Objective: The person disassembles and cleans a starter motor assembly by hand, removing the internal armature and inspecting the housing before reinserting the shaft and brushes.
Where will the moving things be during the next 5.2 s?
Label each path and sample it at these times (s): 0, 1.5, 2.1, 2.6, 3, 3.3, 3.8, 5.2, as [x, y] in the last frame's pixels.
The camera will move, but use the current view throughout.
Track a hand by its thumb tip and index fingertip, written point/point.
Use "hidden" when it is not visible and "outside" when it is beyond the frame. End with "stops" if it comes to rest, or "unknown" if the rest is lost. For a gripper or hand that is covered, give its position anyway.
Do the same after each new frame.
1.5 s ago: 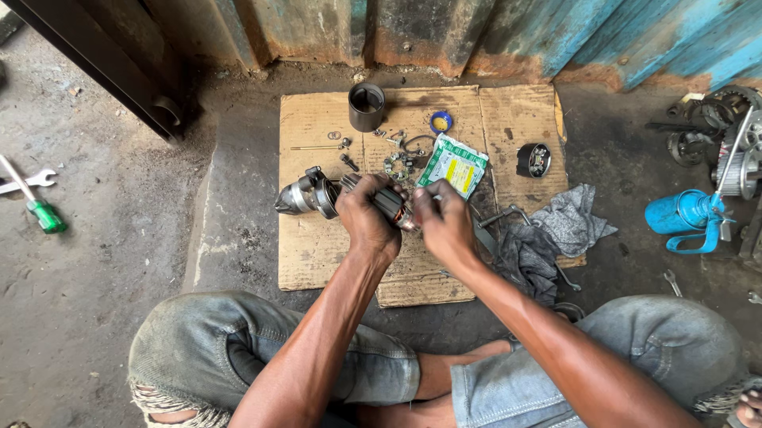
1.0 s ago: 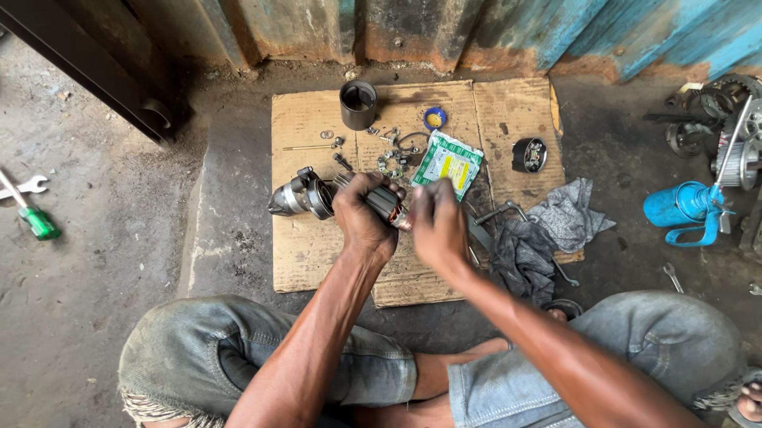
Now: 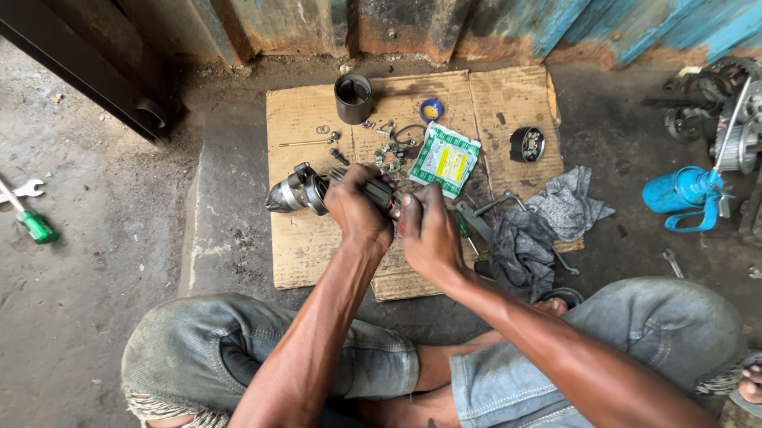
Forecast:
small piece of red sandpaper: [400, 228] [403, 225] [402, 229] [401, 232] [411, 214] [420, 201] [405, 218] [406, 222]
right hand: [409, 198]/[410, 204] [410, 198]/[410, 204] [417, 184]/[417, 192] [408, 204]/[408, 212] [416, 182]/[418, 188] [422, 173]/[423, 186] [407, 190]/[410, 192] [411, 193]/[414, 200]

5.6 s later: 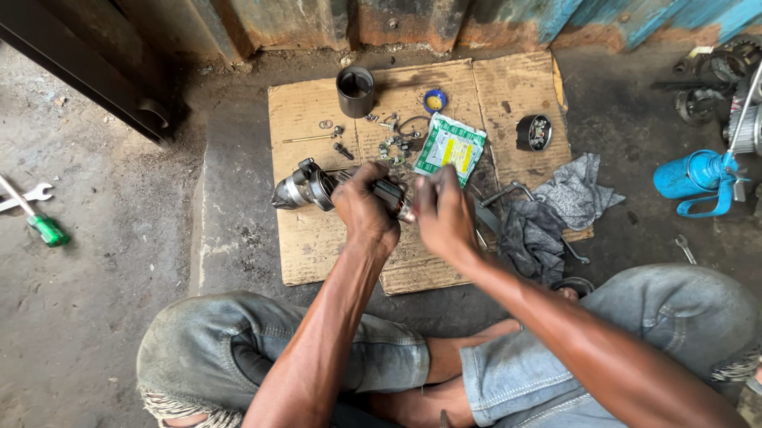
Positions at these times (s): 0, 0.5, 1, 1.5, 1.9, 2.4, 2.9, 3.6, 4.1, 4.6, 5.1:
small piece of red sandpaper: [416, 209] [406, 217] [420, 203] [433, 189] [414, 211] [413, 220] hidden hidden [437, 189] [409, 228] [431, 210]
right hand: [423, 180]/[426, 188] [409, 191]/[417, 197] [413, 196]/[417, 202] [438, 162]/[445, 171] [424, 184]/[425, 192] [418, 195]/[420, 200] [415, 188]/[415, 191] [421, 182]/[425, 191] [444, 163]/[447, 170] [417, 201]/[418, 208] [441, 182]/[437, 186]

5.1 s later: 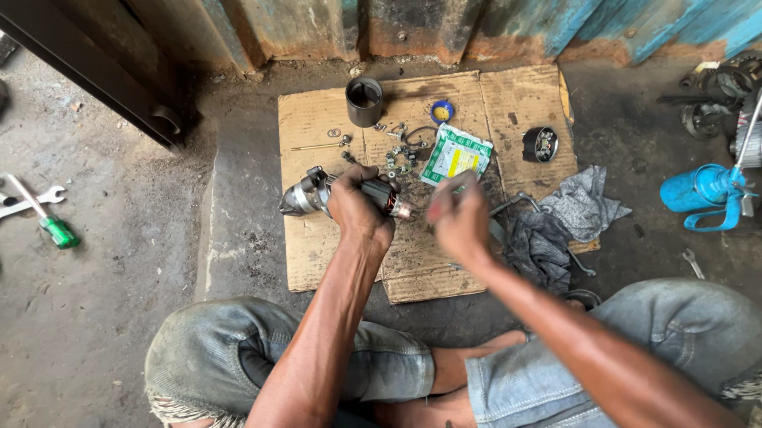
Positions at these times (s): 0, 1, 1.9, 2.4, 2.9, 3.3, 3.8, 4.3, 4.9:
starter motor armature with copper commutator: [377, 195] [396, 202] [399, 201] [393, 199] [378, 193] [370, 193] [377, 198] [374, 196] [367, 196]
small piece of red sandpaper: [433, 213] hidden hidden hidden [435, 200] hidden hidden hidden [437, 188]
left hand: [370, 172]/[366, 169] [389, 181]/[380, 179] [392, 185]/[384, 176] [386, 183]/[381, 171] [368, 167]/[370, 164] [362, 165]/[364, 165] [370, 179]/[365, 175] [369, 175]/[365, 175] [362, 171]/[356, 175]
right hand: [444, 185]/[440, 188] [428, 183]/[431, 194] [432, 186]/[432, 197] [428, 196]/[428, 205] [423, 185]/[431, 163] [414, 211]/[406, 197] [427, 226]/[409, 210] [421, 227]/[407, 208] [429, 194]/[434, 172]

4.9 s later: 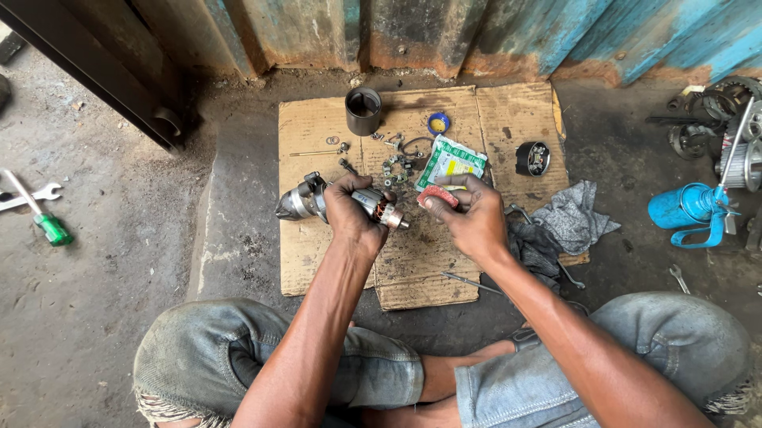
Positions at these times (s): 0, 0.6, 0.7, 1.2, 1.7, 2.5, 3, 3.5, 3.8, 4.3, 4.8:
small piece of red sandpaper: [437, 197] [423, 210] [420, 212] [406, 224] [412, 220] [410, 219] [407, 220] [404, 220] [405, 219] [422, 207] [439, 195]
right hand: [430, 203]/[435, 182] [413, 217]/[406, 208] [416, 220]/[408, 210] [408, 237]/[403, 229] [413, 223]/[409, 216] [427, 233]/[400, 229] [433, 210]/[412, 210] [432, 229]/[406, 225] [431, 224]/[405, 225] [429, 218]/[409, 216] [445, 187]/[440, 184]

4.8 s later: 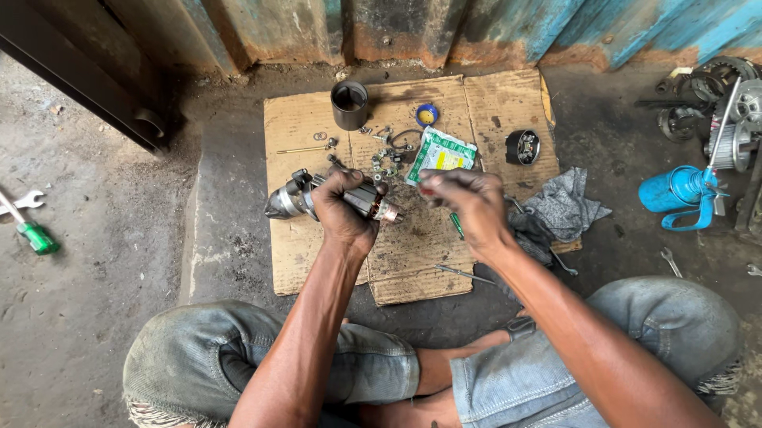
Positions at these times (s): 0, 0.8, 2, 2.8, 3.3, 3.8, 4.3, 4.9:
starter motor armature with copper commutator: [363, 200] [369, 199] [372, 199] [372, 199] [382, 204] [379, 203] [382, 205] [368, 201]
small piece of red sandpaper: [427, 190] [403, 211] [404, 219] [408, 214] [431, 204] [424, 207] [433, 204] [423, 208]
left hand: [353, 180]/[349, 173] [364, 182]/[358, 178] [365, 181]/[363, 183] [364, 180]/[355, 180] [380, 187]/[370, 183] [375, 187]/[366, 182] [375, 191]/[371, 182] [360, 183]/[361, 171]
right hand: [433, 182]/[428, 178] [407, 204]/[404, 204] [403, 202]/[411, 207] [405, 195]/[413, 203] [416, 192]/[421, 195] [412, 194]/[419, 198] stops

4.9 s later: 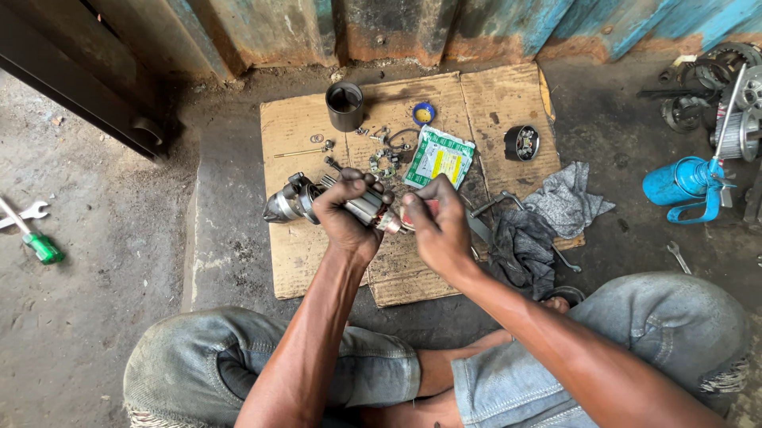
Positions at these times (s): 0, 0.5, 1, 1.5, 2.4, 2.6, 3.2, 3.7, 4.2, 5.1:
small piece of red sandpaper: [421, 210] [414, 202] [409, 216] [413, 212] [420, 206] [420, 207] [418, 209] [433, 202] [430, 203] [388, 213]
left hand: [356, 188]/[357, 175] [350, 164]/[355, 166] [355, 162]/[357, 176] [367, 179]/[369, 178] [367, 182]/[370, 178] [367, 183]/[369, 181] [363, 182]/[365, 178] [364, 185]/[367, 183] [368, 174]/[373, 172] [361, 187]/[345, 179]
right hand: [410, 201]/[417, 205] [416, 187]/[415, 193] [397, 203]/[408, 206] [417, 192]/[418, 192] [427, 188]/[435, 181] [421, 188]/[430, 181] [424, 192]/[434, 182] [422, 197]/[427, 184] [413, 203]/[416, 192] [407, 220]/[388, 218]

